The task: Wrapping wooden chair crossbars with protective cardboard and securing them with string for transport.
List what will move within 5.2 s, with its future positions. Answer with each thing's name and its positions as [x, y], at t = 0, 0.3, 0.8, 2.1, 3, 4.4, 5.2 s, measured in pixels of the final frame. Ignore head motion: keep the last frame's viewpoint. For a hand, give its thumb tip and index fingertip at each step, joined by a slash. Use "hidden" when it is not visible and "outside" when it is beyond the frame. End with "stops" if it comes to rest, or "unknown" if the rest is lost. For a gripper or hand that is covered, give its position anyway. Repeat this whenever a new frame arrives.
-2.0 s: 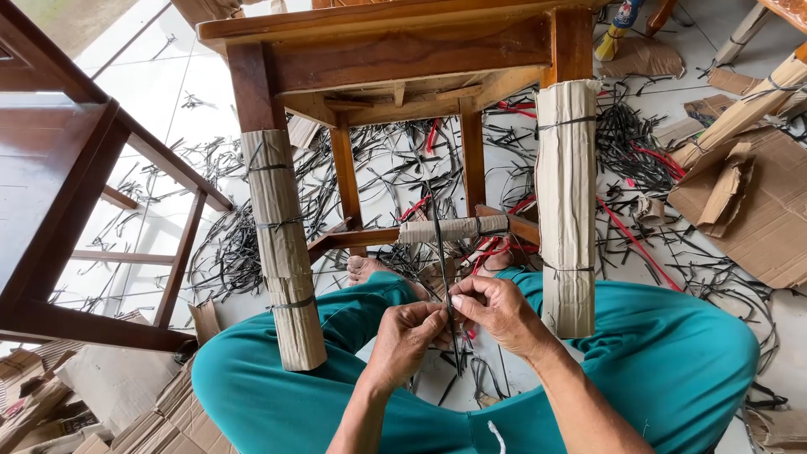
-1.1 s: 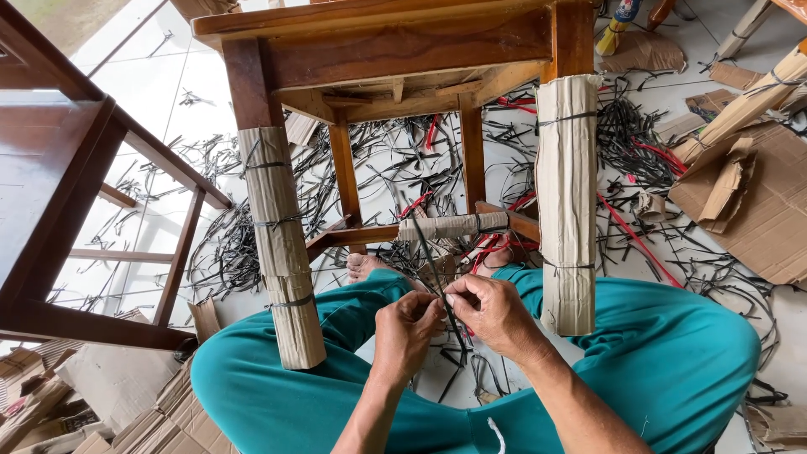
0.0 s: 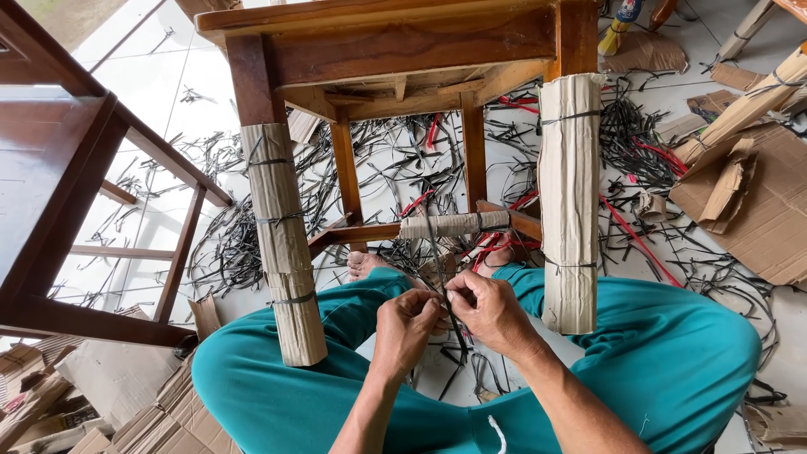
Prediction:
black plastic string: [445, 295] [439, 296] [439, 294] [400, 302] [445, 274] [433, 255] [439, 265]
left hand: [436, 296]/[448, 303] [435, 302]/[443, 304] [438, 301]/[441, 308] [410, 307]/[410, 301] [454, 284]/[448, 293] [411, 261]/[416, 262] [418, 267]/[423, 269]
right hand: [452, 295]/[449, 293] [448, 300]/[447, 300] [445, 301]/[442, 297] [507, 267]/[497, 267] [444, 268]/[439, 273] [433, 274]/[431, 277] [437, 280]/[437, 289]

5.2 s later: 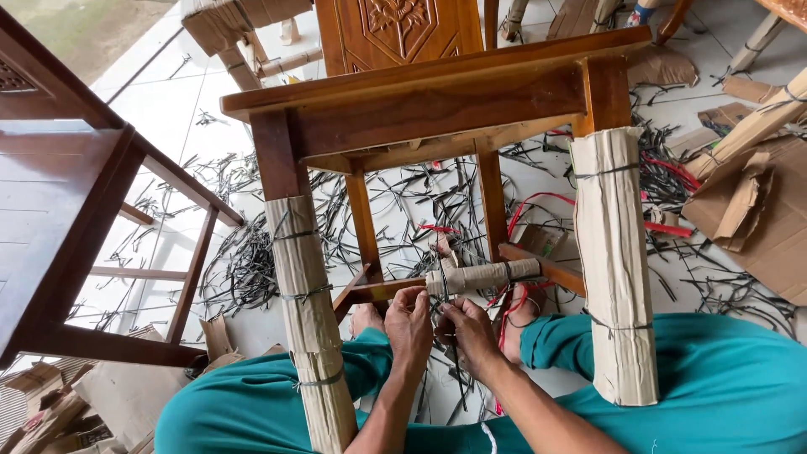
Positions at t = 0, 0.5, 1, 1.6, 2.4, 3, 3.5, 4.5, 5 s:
black plastic string: [443, 290] [439, 306] [443, 279] [451, 291] [457, 281] [464, 280] [461, 280] [454, 279] [453, 278]
left hand: [422, 292]/[427, 293] [426, 291]/[431, 289] [440, 265]/[436, 265] [449, 261]/[449, 270] [457, 286]/[455, 275] [462, 291]/[464, 291] [463, 288]/[459, 291] [458, 279]/[454, 283] [465, 281]/[463, 282]
right hand: [441, 305]/[441, 314] [446, 342]/[449, 348] [452, 300]/[448, 295] [450, 298]/[448, 303] [459, 298]/[459, 298] [475, 283]/[472, 277] [473, 287]/[471, 287] [466, 289]/[460, 293] [466, 295]/[464, 291]

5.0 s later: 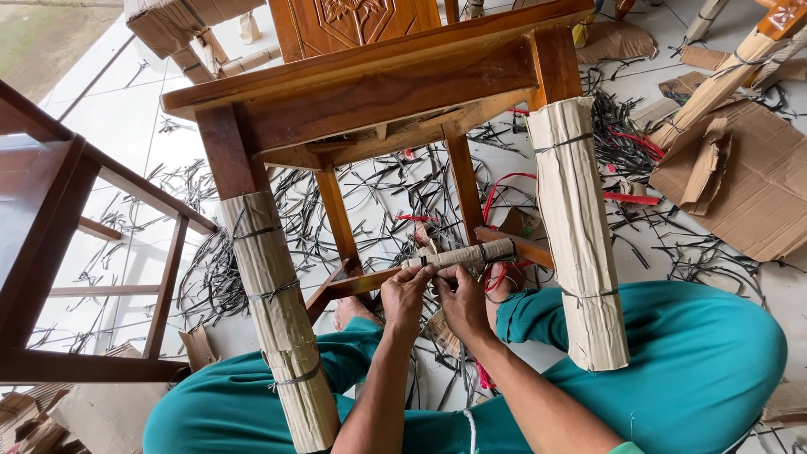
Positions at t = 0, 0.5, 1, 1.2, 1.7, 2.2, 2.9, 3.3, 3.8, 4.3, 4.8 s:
left hand: [437, 265]/[435, 266] [433, 265]/[431, 269] [436, 264]/[436, 266] [435, 268]/[432, 270] [429, 270]/[427, 267] [432, 276]/[424, 271] [418, 277]/[407, 268] [425, 267]/[426, 274] [418, 265]/[415, 278] [420, 253]/[425, 266] [424, 262]/[431, 274]
right hand: [440, 279]/[437, 276] [433, 280]/[432, 277] [438, 278]/[437, 278] [436, 279]/[436, 280] [437, 280]/[437, 280] [437, 284]/[438, 281] [434, 280]/[422, 268] [433, 281]/[424, 271] [437, 281]/[436, 287] [445, 309]/[432, 293] [445, 299]/[443, 299]

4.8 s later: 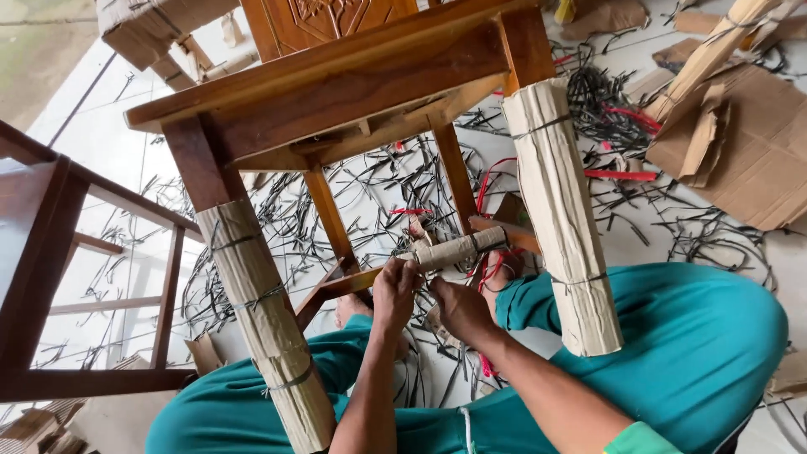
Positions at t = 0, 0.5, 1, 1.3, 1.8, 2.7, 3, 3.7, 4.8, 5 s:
left hand: [410, 259]/[418, 271] [427, 285]/[429, 275] [429, 280]/[424, 280] [426, 274]/[423, 268] [413, 272]/[408, 258] [416, 284]/[395, 255] [418, 287]/[394, 257] [413, 286]/[387, 262] [414, 276]/[418, 280] [402, 271]/[407, 276]
right hand: [435, 295]/[433, 295] [430, 278]/[430, 279] [429, 269]/[420, 268] [431, 277]/[425, 278] [421, 277]/[416, 266] [422, 287]/[415, 273] [420, 291]/[415, 274] [426, 290]/[421, 284] [425, 277]/[425, 278] [434, 278]/[438, 283]

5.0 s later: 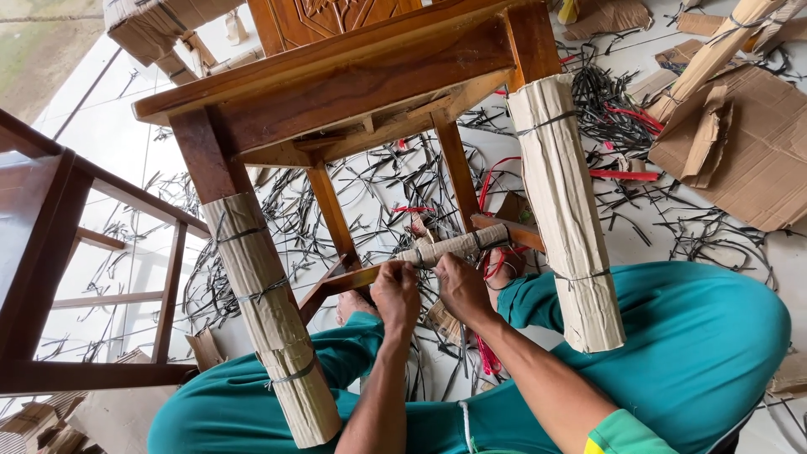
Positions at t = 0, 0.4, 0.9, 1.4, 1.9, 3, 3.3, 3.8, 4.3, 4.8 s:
black plastic string: [421, 261] [421, 260] [409, 214] stops
small corrugated cardboard piece: [445, 319] [445, 319] [445, 319] [445, 319] [445, 319] [445, 319] [445, 319] [408, 248] [406, 227] [355, 274]
left hand: [406, 265]/[410, 270] [395, 264]/[394, 260] [321, 295]/[314, 289] [297, 291]/[249, 283] [305, 265]/[266, 268] [307, 271]/[244, 265] [306, 271]/[247, 266] [308, 271]/[248, 268] [304, 278]/[238, 268] [347, 298]/[341, 282]
right hand: [437, 272]/[441, 277] [438, 276]/[440, 279] [482, 261]/[478, 258] [465, 256]/[468, 245] [459, 271]/[457, 266] [446, 280]/[437, 284] [430, 269]/[431, 274] [424, 251]/[421, 233] [434, 261]/[425, 253] [440, 249]/[423, 253]

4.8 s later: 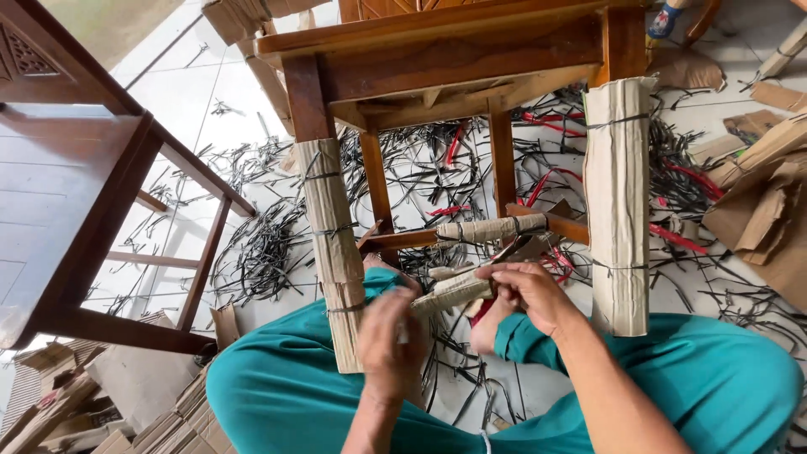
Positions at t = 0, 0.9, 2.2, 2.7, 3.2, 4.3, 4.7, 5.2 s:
small corrugated cardboard piece: [451, 293] [451, 257] [404, 237] [404, 252] [414, 269] [422, 261] [423, 267] [435, 259]
left hand: [409, 309]/[409, 293] [452, 287]/[455, 276] [398, 259]/[401, 263] [395, 278]/[400, 283] [404, 301]/[402, 300] [403, 276]/[396, 275] [424, 293]/[409, 298] [444, 287]/[433, 257]
right hand: [497, 276]/[479, 277] [463, 254]/[452, 256] [406, 230]/[399, 211] [401, 258]/[399, 236] [409, 281]/[400, 250] [444, 282]/[441, 251] [443, 267]/[438, 252] [454, 273]/[446, 249]

